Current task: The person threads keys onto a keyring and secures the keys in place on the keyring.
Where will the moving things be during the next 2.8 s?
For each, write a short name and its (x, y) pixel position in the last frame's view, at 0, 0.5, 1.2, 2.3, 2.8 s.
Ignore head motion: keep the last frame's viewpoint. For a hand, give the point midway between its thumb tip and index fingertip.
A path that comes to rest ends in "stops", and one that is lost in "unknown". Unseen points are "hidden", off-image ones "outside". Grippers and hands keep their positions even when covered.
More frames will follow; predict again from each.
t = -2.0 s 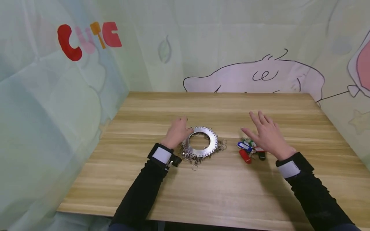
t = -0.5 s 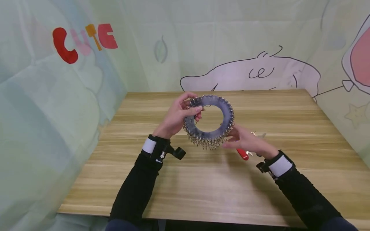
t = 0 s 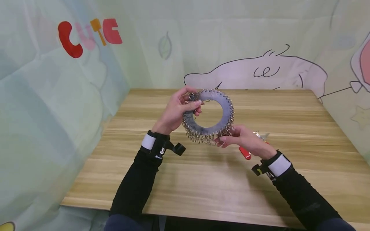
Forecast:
right hand: (211, 137) (212, 135) (201, 136) (210, 137) (217, 135)

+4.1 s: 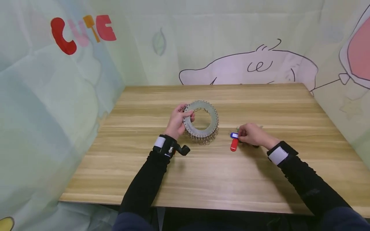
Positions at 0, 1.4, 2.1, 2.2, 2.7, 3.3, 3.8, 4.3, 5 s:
metal key organizer disc with small rings: (201, 119) (186, 121) (186, 121) (186, 121) (187, 123) stops
key with red tag: (234, 144) (235, 131) (222, 136) (221, 137) (211, 136) (212, 136) (212, 136) (210, 139) (210, 139)
left hand: (185, 108) (196, 136) (196, 132) stops
right hand: (232, 138) (224, 123) (208, 130) (206, 131) (196, 132) stops

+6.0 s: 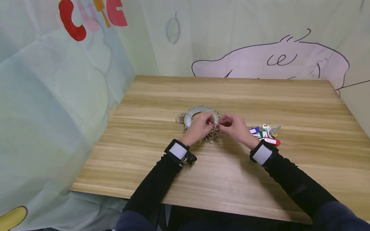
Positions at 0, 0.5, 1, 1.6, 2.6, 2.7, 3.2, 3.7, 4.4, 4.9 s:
key with red tag: (224, 137) (224, 135) (221, 133) (224, 134) (218, 124) (218, 123) (219, 122) hidden hidden (211, 145)
left hand: (206, 124) (207, 124) (204, 125) (207, 123) (206, 121) (207, 120) (206, 118) (205, 119) (205, 121) (201, 132)
right hand: (210, 126) (209, 127) (207, 129) (208, 126) (207, 124) (207, 123) (208, 123) (209, 125) (209, 131) (210, 134)

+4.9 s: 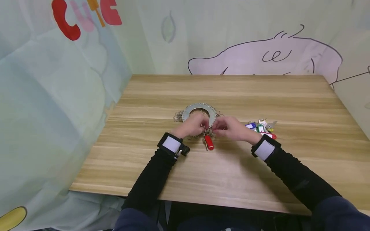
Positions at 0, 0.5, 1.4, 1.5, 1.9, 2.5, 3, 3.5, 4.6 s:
key with blue tag: (250, 126) (248, 127) (238, 124) (238, 123) (234, 130) (228, 132) (228, 133) (226, 134) (224, 130)
left hand: (199, 129) (208, 130) (210, 130) (210, 129) (209, 131) (211, 124) (211, 123) (209, 122) (207, 121)
right hand: (207, 131) (238, 121) (232, 120) (230, 117) (220, 122) (211, 127) (210, 126) (210, 126) (211, 123)

